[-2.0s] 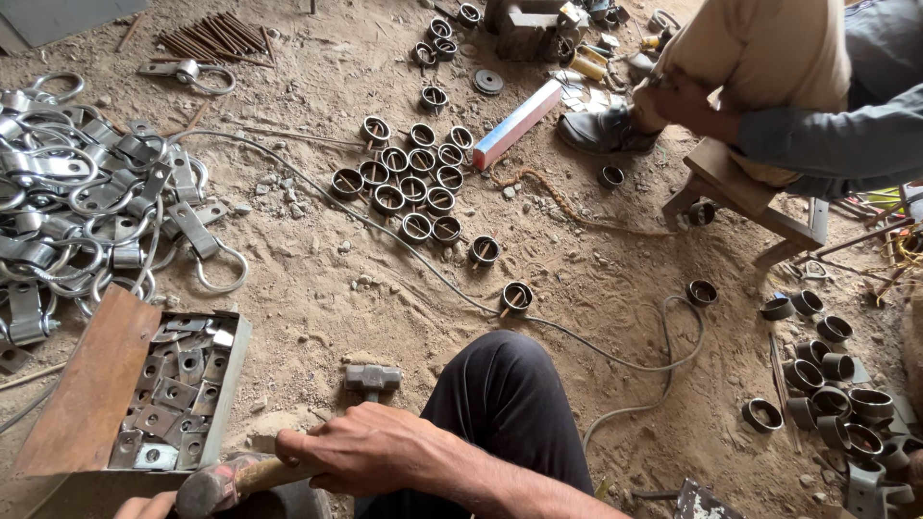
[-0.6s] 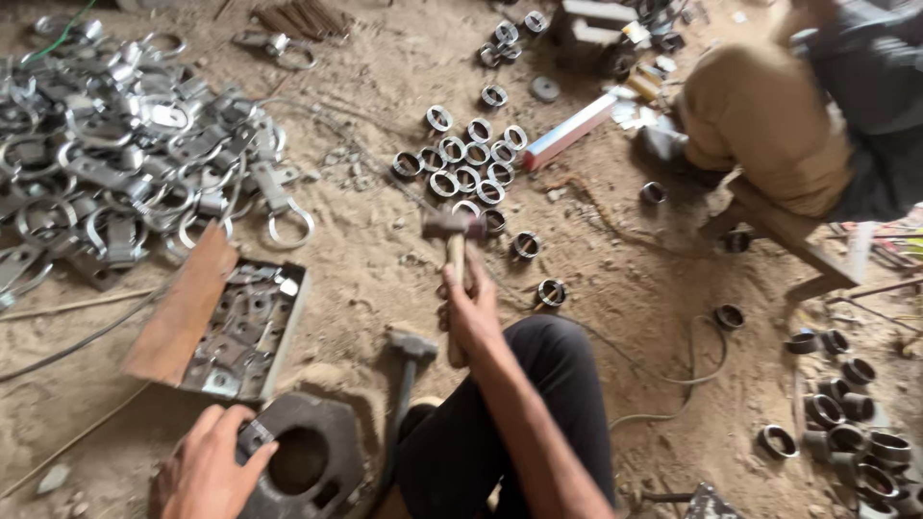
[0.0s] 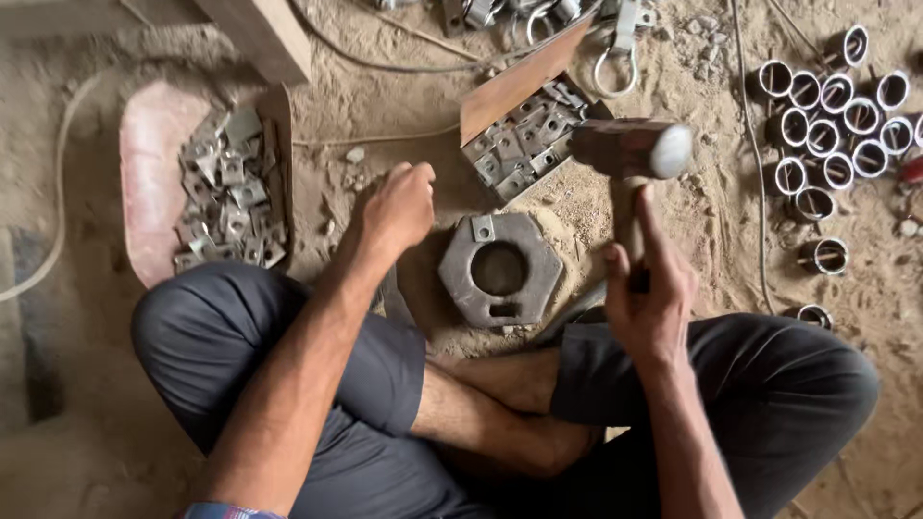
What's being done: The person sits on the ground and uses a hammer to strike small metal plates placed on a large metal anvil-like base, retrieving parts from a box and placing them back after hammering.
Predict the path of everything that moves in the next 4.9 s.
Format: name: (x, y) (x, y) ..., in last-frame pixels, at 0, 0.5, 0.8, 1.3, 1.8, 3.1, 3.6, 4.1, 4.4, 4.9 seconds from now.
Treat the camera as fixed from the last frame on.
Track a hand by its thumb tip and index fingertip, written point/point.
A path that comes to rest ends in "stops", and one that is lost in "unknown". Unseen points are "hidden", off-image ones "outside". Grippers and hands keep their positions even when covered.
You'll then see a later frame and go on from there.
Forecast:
wooden-handled hammer: (629, 187) (524, 235) (509, 233) (521, 234) (538, 242) (544, 247) (543, 246) (541, 246) (534, 243) (527, 241)
small metal plate with hole: (483, 228) (483, 228) (483, 228) (449, 211) hidden hidden hidden hidden hidden hidden
small metal plate with hole: hidden hidden hidden hidden hidden hidden (115, 141) (436, 202) (443, 206) (456, 233)
left hand: (424, 189)/(427, 181) (405, 178)/(398, 139) (442, 216)/(446, 205) (445, 219)/(439, 201) (517, 150)/(546, 115) (201, 180)/(167, 113) (154, 147)/(142, 135) (417, 201)/(421, 185) (432, 205)/(436, 193) (444, 200)/(447, 200)
right hand: (621, 236)/(658, 190) (535, 285)/(517, 227) (532, 280)/(508, 223) (553, 283)/(525, 219) (562, 294)/(536, 225) (560, 298)/(540, 231) (560, 298)/(541, 231) (567, 293)/(535, 227) (560, 287)/(528, 224) (550, 286)/(523, 230)

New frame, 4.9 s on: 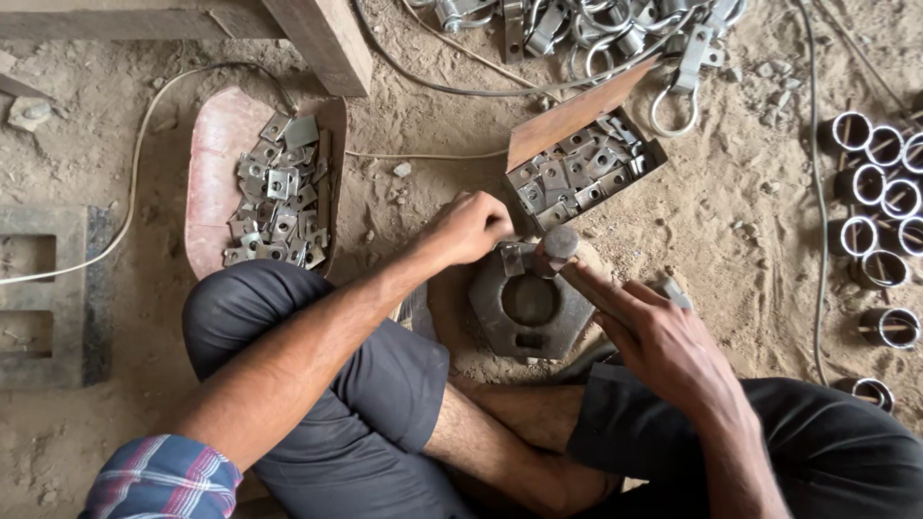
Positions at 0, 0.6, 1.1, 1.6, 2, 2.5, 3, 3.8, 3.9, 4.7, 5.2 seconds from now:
wooden-handled hammer: (577, 274) (579, 270) (569, 281) (586, 267) (583, 269) (586, 270) (586, 246) (591, 243) (550, 261) (580, 248) (541, 266)
left hand: (507, 228)/(510, 228) (470, 201)/(478, 197) (507, 273)/(521, 238) (509, 254)/(519, 238) (498, 243)/(527, 229) (474, 230)/(505, 216) (454, 200)/(468, 190) (458, 205)/(472, 197) (467, 197)/(474, 184) (468, 208)/(480, 207) (491, 236)/(509, 228)
right hand: (594, 319)/(575, 263) (585, 309)/(583, 260) (582, 323)/(563, 265) (611, 308)/(588, 260) (605, 309)/(583, 262) (603, 307)/(580, 260) (591, 291)/(582, 244) (591, 283)/(593, 238) (567, 306)/(551, 256) (582, 290)/(584, 244) (559, 312)/(537, 252)

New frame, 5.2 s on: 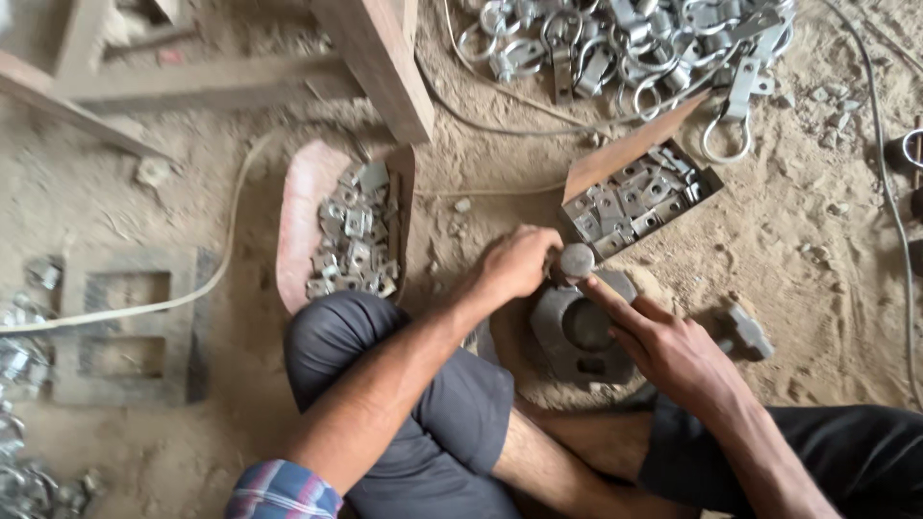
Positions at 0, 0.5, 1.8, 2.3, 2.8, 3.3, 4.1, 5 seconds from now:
wooden-handled hammer: (591, 288) (601, 300) (587, 297) (592, 271) (613, 289) (593, 310) (581, 315) (588, 324)
small metal plate with hole: (554, 268) hidden hidden hidden (551, 253) (582, 203) hidden hidden
left hand: (539, 259)/(557, 250) (542, 270)/(561, 258) (525, 243)/(533, 233) (523, 242)/(542, 244) (542, 242)/(535, 246) (552, 199)/(555, 202) (538, 221)/(585, 200) (547, 219)/(575, 208)
right hand: (612, 334)/(587, 275) (634, 341)/(599, 287) (604, 335)/(580, 284) (608, 319)/(589, 264) (642, 338)/(614, 281) (618, 351)/(581, 296) (607, 355)/(569, 304) (608, 367)/(577, 309)

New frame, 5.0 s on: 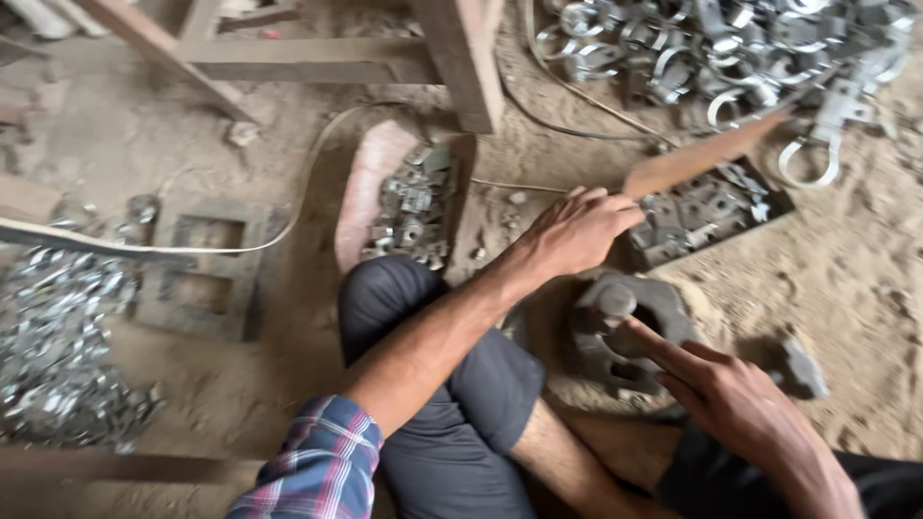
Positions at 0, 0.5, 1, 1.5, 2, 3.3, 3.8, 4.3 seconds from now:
wooden-handled hammer: (635, 332) (640, 332) (641, 335) (668, 319) (675, 310) (640, 297) (663, 284) (626, 294)
small metal plate with hole: hidden (422, 180) (485, 214) (575, 262) (599, 285) (597, 282) (597, 282) hidden
left hand: (605, 224)/(637, 216) (424, 200)/(418, 180) (413, 169)/(415, 153) (567, 252)/(582, 245) (595, 278)/(601, 254) (558, 226)/(559, 211) (552, 227)/(564, 221) (568, 244)/(580, 236)
right hand: (649, 378)/(625, 315) (662, 379)/(640, 325) (663, 384)/(638, 323) (697, 367)/(667, 302) (694, 359)/(672, 296) (654, 343)/(639, 288) (661, 333)/(668, 281) (643, 337)/(630, 283)

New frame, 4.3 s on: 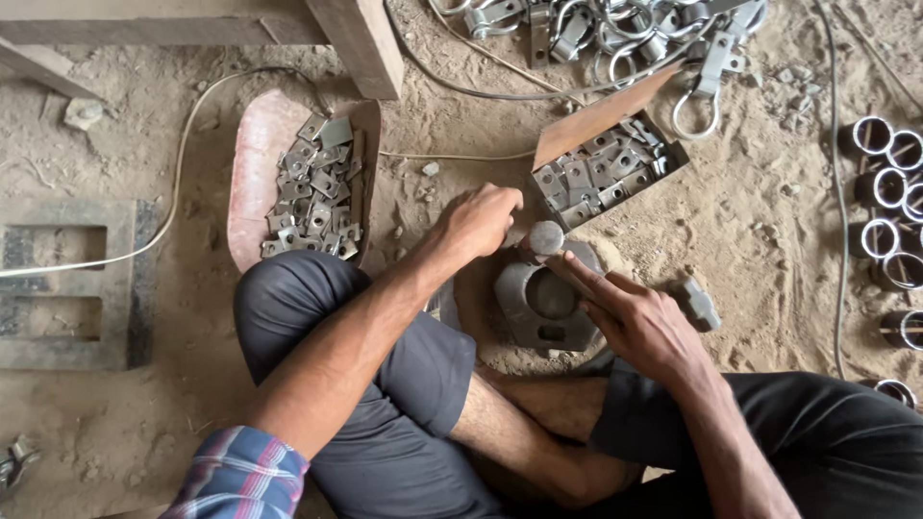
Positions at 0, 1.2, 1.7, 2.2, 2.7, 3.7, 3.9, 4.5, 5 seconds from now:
wooden-handled hammer: (564, 267) (595, 272) (591, 269) (592, 268) (594, 269) (592, 270) (589, 272) (585, 252) (558, 261)
left hand: (502, 220)/(513, 210) (509, 242)/(537, 234) (507, 247)/(538, 225) (494, 240)/(518, 226) (502, 235)/(518, 229) (531, 270)/(525, 233) (528, 266)/(529, 230) (483, 193)/(486, 191) (476, 199)/(484, 191)
right hand: (584, 308)/(567, 255) (611, 317)/(596, 252) (605, 313)/(589, 248) (608, 310)/(592, 242) (611, 311)/(594, 244) (608, 315)/(596, 244) (611, 310)/(592, 244) (604, 292)/(587, 245) (575, 299)/(554, 247)

